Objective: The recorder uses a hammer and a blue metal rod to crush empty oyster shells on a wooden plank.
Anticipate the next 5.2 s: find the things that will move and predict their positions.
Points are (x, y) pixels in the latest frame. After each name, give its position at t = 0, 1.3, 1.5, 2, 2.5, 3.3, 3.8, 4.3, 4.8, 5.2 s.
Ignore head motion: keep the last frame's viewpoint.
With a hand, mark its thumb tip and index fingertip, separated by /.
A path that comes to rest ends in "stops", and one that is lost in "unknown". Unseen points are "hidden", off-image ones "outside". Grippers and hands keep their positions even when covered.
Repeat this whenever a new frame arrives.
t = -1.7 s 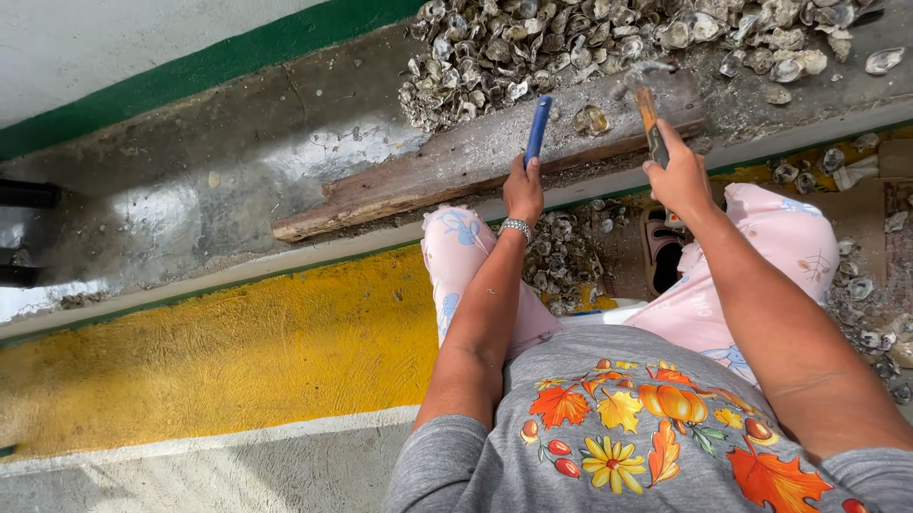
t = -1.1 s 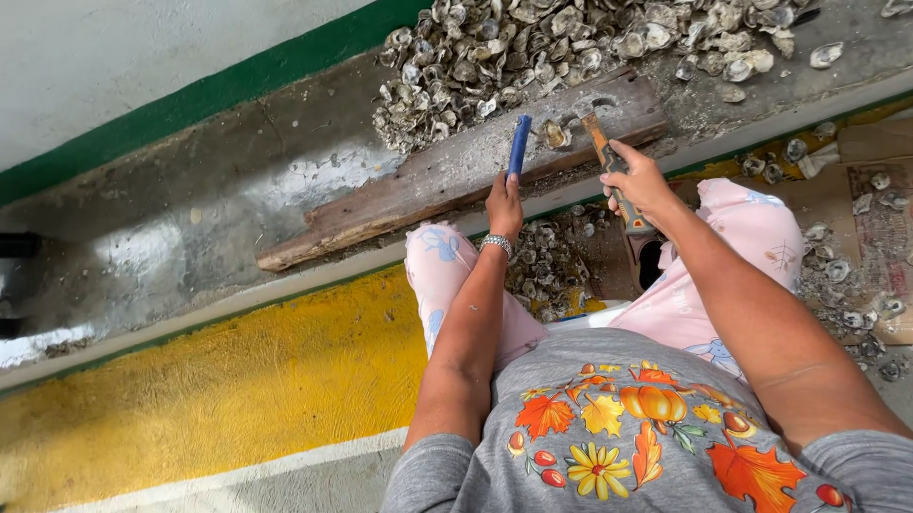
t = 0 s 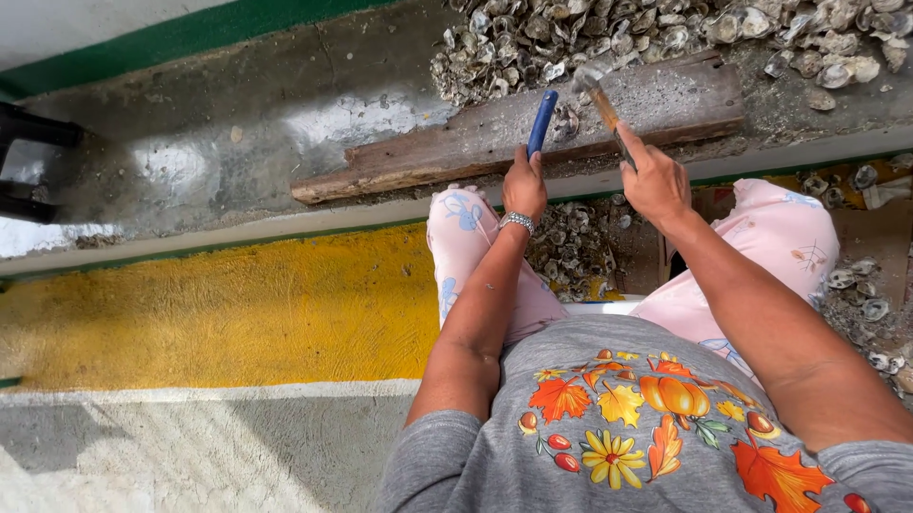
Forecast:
claw hammer with orange and black handle: (611, 118) (622, 123) (624, 120) (636, 153) (620, 143) (650, 124) (619, 100) (646, 85) (608, 122) (632, 88)
blue metal rod: (541, 127) (543, 119) (544, 119) (536, 130) (546, 115) (565, 106) (569, 104) (573, 104) (569, 119) (567, 100)
left hand: (535, 151)/(527, 149) (536, 147)/(529, 143) (536, 147)/(529, 145) (532, 153)/(528, 166) (537, 145)/(533, 149) (554, 133)/(546, 131) (557, 131)/(548, 129) (559, 134)/(547, 135) (562, 135)/(549, 136) (555, 130)/(545, 136)
right hand: (622, 167)/(622, 121) (626, 171)/(640, 122) (627, 169)/(639, 123) (634, 190)/(644, 144) (615, 174)/(630, 132) (650, 172)/(664, 122) (634, 150)/(641, 99) (642, 143)/(661, 97) (623, 166)/(626, 121) (634, 148)/(646, 102)

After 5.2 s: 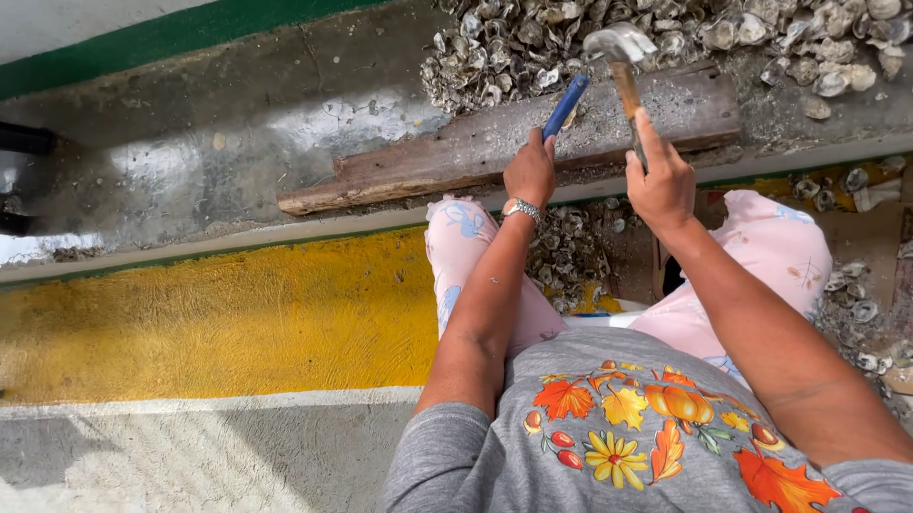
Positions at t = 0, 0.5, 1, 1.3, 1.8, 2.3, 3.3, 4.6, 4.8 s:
claw hammer with orange and black handle: (629, 97) (615, 116) (666, 129) (611, 134) (590, 188) (635, 155) (603, 145) (638, 154) (638, 154)
blue metal rod: (564, 108) (563, 116) (502, 101) (499, 134) (516, 172) (486, 168) (502, 145) (534, 118) (531, 114)
small white-gray oyster shell: (720, 34) (720, 34) (720, 34) (720, 34) (720, 34) (720, 34) (720, 34) (720, 34) (737, 41)
left hand: (552, 138)/(542, 144) (552, 140)/(541, 143) (507, 130)/(508, 142) (503, 157)/(507, 169) (520, 193)/(520, 203) (494, 187)/(501, 196) (507, 168)/(509, 177) (540, 147)/(536, 149) (542, 142)/(538, 143)
right hand: (631, 157)/(642, 112) (627, 169)/(634, 121) (652, 153)/(668, 124) (602, 164)/(618, 131) (590, 222)/(603, 184) (625, 188)/(646, 149) (601, 183)/(616, 142) (712, 91)/(710, 90) (735, 73)/(737, 54)

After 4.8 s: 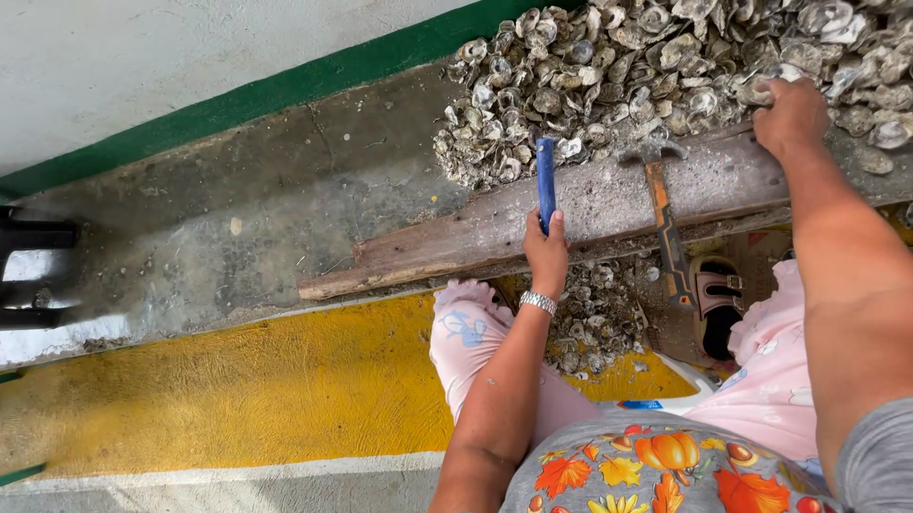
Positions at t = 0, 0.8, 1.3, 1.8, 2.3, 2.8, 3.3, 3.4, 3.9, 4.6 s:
claw hammer with orange and black handle: (665, 219) (665, 219) (659, 215) (668, 199) (651, 238) (670, 227) stops
blue metal rod: (545, 184) (540, 186) (559, 191) (581, 202) (581, 206) (586, 200) (570, 238) (575, 245) (585, 254) (544, 218)
small white-gray oyster shell: (759, 91) (663, 132) (613, 233) (613, 233) (613, 233) (613, 233) (613, 233) (613, 233) (644, 255) (655, 251)
left hand: (559, 212)/(554, 211) (552, 213)/(549, 210) (558, 219)/(551, 216) (572, 227)/(560, 222) (573, 229)/(557, 219) (574, 229)/(559, 218) (566, 244)/(577, 258) (570, 253)/(582, 269) (578, 260)/(592, 280) (549, 244)/(559, 255)
right hand: (757, 118)/(757, 99) (674, 129)/(661, 122) (626, 208)/(640, 178) (660, 238)/(674, 235) (682, 263)/(696, 218) (682, 260)/(691, 217) (642, 223)/(675, 175) (624, 238)/(647, 181) (622, 240)/(630, 206) (632, 231)/(641, 202)

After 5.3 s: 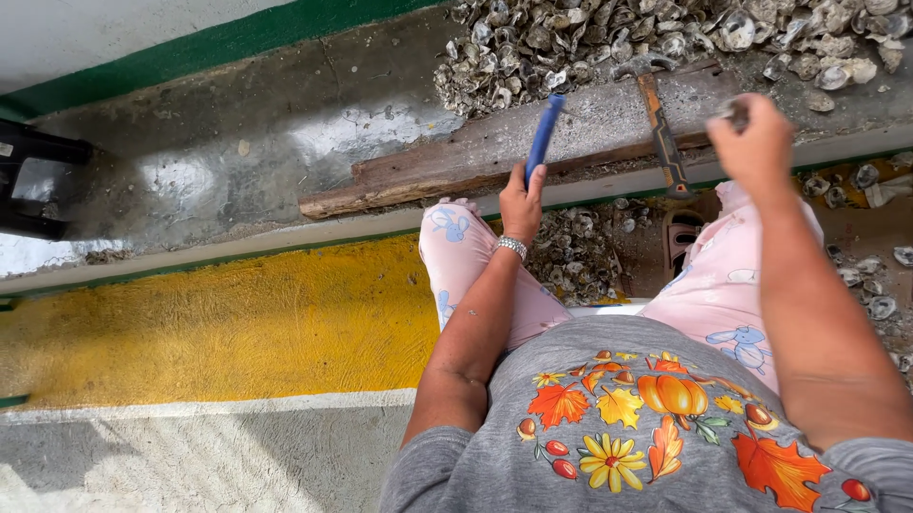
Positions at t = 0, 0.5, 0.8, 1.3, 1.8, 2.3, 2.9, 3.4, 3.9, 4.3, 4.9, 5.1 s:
claw hammer with orange and black handle: (659, 125) (659, 125) (659, 125) (659, 125) (659, 125) (659, 125) (659, 125) (659, 125) (658, 124) (657, 118) (645, 125) (668, 105)
blue metal rod: (542, 138) (485, 136) (512, 115) (509, 126) (521, 129) (516, 125) (527, 116) (585, 133) stops
round white oyster shell: (736, 33) (736, 33) (736, 33) (738, 20) (735, 18) (561, 90) (720, 126) (588, 134) (591, 114) stops
left hand: (548, 169)/(539, 165) (497, 154)/(509, 161) (517, 140)/(525, 152) (518, 149)/(523, 163) (528, 150)/(530, 154) (523, 148)/(525, 154) (535, 143)/(538, 154) (578, 158)/(564, 147) (575, 163)/(560, 156) stops
right hand: (717, 122)/(731, 109) (878, 285)/(902, 288) (818, 220)/(842, 215) (749, 81)/(760, 46) (767, 50)/(778, 38) (599, 111)/(593, 106) (740, 144)/(747, 135) (604, 157)/(598, 140) (675, 164)/(709, 139) (655, 154)/(666, 166) (675, 185)/(690, 148) (679, 181)/(696, 145)

